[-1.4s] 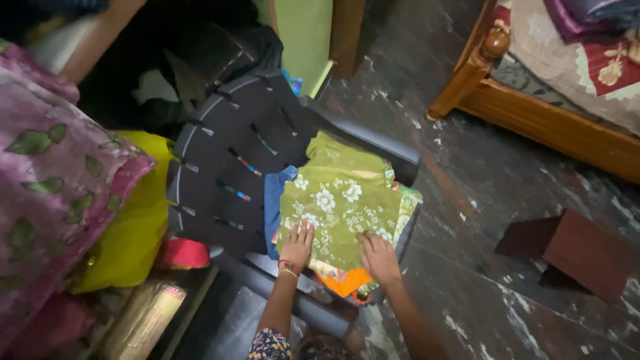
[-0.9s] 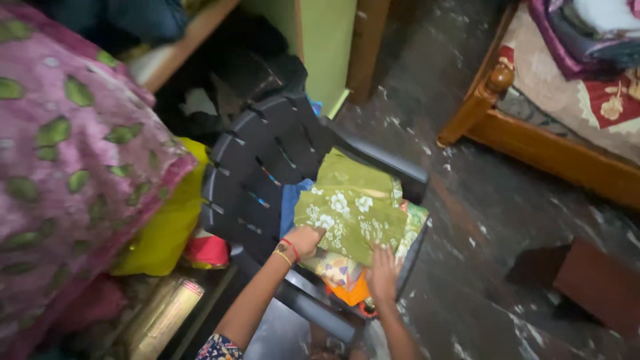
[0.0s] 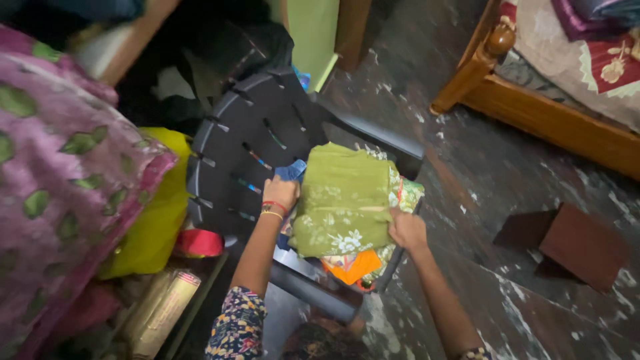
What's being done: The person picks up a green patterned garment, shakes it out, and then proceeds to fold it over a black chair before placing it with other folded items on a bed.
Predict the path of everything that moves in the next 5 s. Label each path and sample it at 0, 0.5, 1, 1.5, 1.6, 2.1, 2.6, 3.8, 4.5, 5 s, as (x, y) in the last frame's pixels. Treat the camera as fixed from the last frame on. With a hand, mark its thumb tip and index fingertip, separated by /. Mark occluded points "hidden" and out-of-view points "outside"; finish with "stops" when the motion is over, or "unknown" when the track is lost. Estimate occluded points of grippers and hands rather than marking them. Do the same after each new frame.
green floral garment: (343, 202) (351, 209) (352, 214) (350, 220) (350, 216) (351, 211) (347, 214) (354, 222) (347, 209) (342, 210)
left hand: (299, 194)/(298, 194) (330, 247)/(335, 239) (340, 278)/(332, 265) (316, 241)/(313, 217) (317, 233)/(316, 215) (312, 208)/(311, 188) (316, 246)/(284, 243) (307, 249)/(309, 252) (305, 189)/(298, 186) (306, 218)/(291, 217)
right hand: (392, 222)/(391, 214) (396, 275)/(394, 258) (383, 288)/(373, 266) (367, 253)/(367, 214) (370, 243)/(371, 209) (368, 198)/(369, 185) (388, 227)/(406, 208) (409, 268)/(403, 258) (399, 196)/(392, 196) (381, 227)/(394, 225)

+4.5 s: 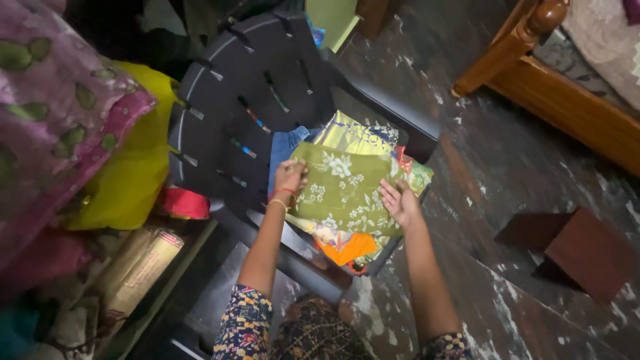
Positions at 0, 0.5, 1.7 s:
green floral garment: (345, 188) (339, 189) (585, 212)
left hand: (302, 162)/(296, 158) (300, 193)/(285, 191) (522, 156)/(527, 150)
right hand: (402, 181)/(394, 180) (379, 211)/(392, 211) outside/(625, 248)

